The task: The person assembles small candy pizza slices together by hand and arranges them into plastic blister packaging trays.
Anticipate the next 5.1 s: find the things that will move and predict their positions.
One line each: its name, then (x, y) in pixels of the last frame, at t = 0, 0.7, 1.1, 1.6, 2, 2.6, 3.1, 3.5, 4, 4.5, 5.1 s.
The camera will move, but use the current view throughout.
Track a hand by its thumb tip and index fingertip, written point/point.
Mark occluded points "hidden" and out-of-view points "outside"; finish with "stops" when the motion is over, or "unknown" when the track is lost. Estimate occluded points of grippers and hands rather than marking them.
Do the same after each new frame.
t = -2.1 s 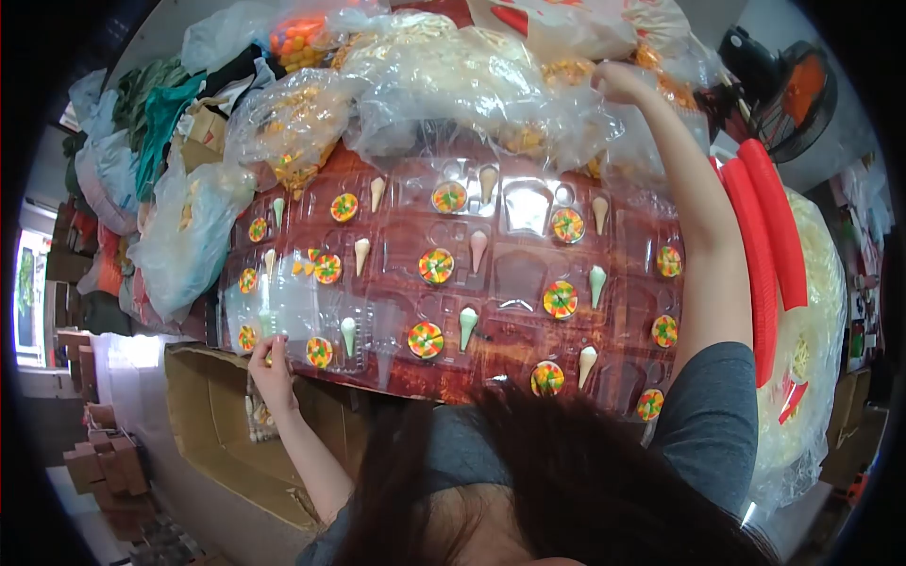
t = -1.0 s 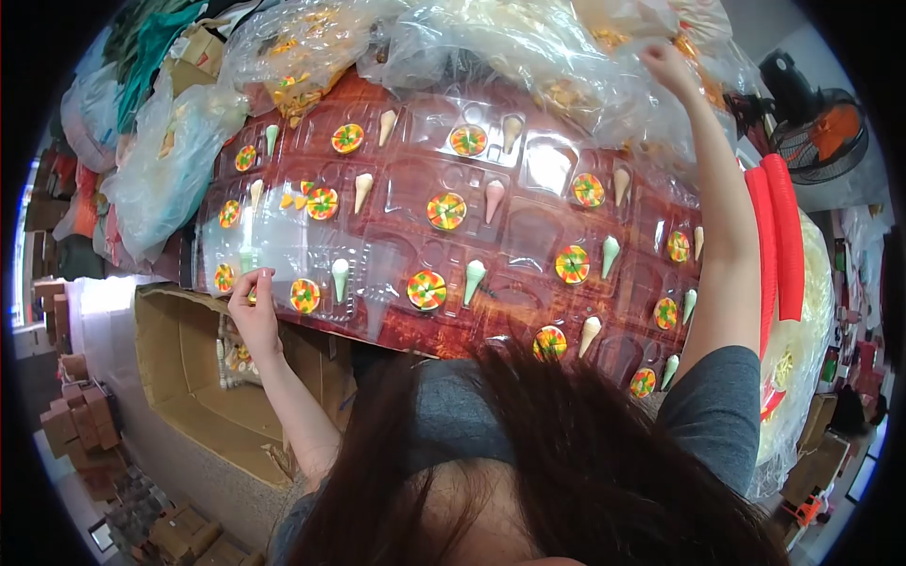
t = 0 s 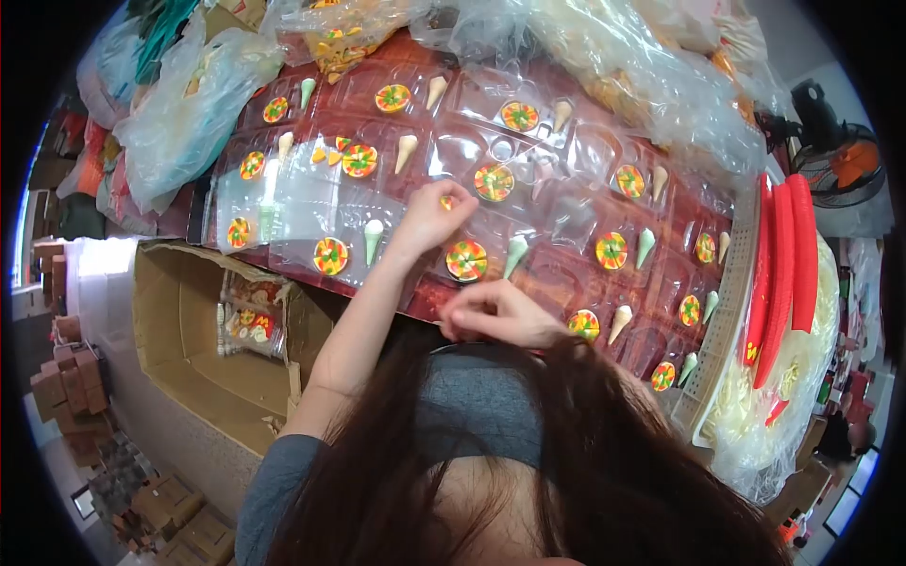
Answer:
clear plastic blister tray with round wells: (527, 173) (509, 162) (501, 168) (510, 171) stops
small bunch of candy pizza slices: (447, 202) (400, 179) (443, 192) (498, 196) (491, 194) (496, 197) (499, 208) (517, 200) (522, 203) (520, 205) (513, 203)
left hand: (474, 202)/(465, 199) (424, 182)/(427, 165) (439, 200)/(450, 164) (488, 209)/(495, 167) (489, 203)/(492, 174) (494, 211)/(492, 175) (509, 215)/(504, 172) (496, 202)/(493, 173) (487, 196)/(485, 172) (503, 214)/(495, 161) (488, 218)/(493, 176)
right hand: (465, 296)/(454, 297) (512, 110)/(518, 105) (517, 113)/(523, 105) (519, 203)/(516, 192) (531, 201)/(531, 195) (533, 203)/(531, 199) (517, 207)/(515, 200) (529, 206)/(530, 198) (543, 205)/(543, 197) (517, 214)/(517, 200) (520, 212)/(519, 202)

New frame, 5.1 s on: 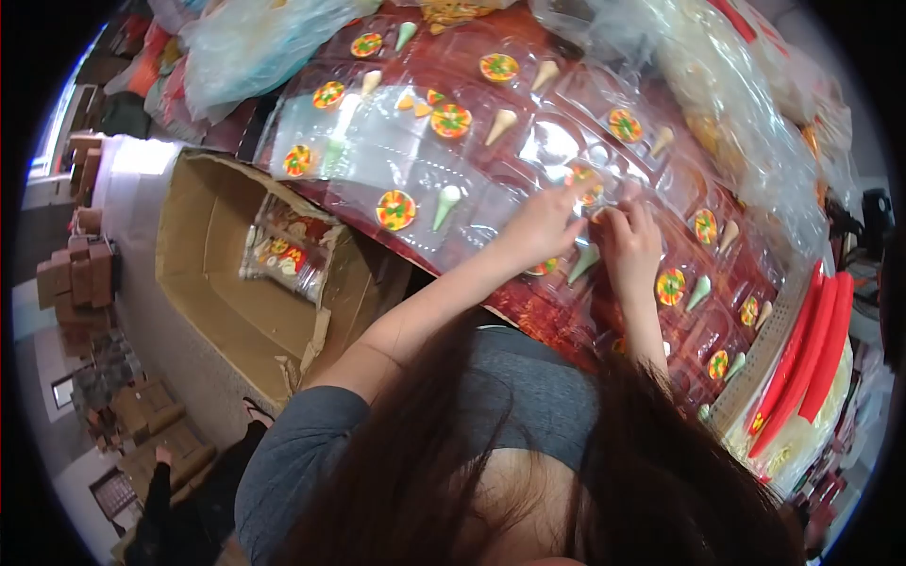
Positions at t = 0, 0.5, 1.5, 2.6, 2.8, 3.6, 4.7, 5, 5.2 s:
candy pizza slice with colorful topping: (435, 98) (435, 98) (527, 126) (606, 216) (605, 216) (605, 212) (607, 222) stops
yellow-orange candy pizza slice: (405, 102) (434, 111) (524, 149) (584, 207) (584, 207) (596, 210) (604, 227) stops
yellow-orange candy pizza slice: (422, 110) (448, 120) (517, 150) (579, 208) (579, 208) (597, 210) (605, 233) stops
left hand: (573, 221)/(590, 182) (420, 101)/(420, 85) (506, 124)/(513, 111) (585, 217)/(585, 208) (586, 217)/(586, 208) (595, 221)/(595, 205) (603, 236)/(605, 218) (594, 244)/(601, 220) (588, 247)/(599, 222)
right hand: (604, 225)/(607, 215) (613, 231)/(617, 223) (575, 204)/(576, 191) (602, 241)/(607, 233) (602, 234)/(607, 229) (612, 230)/(617, 215) (630, 242)/(630, 242) (611, 247)/(619, 247) (614, 247)/(622, 250)

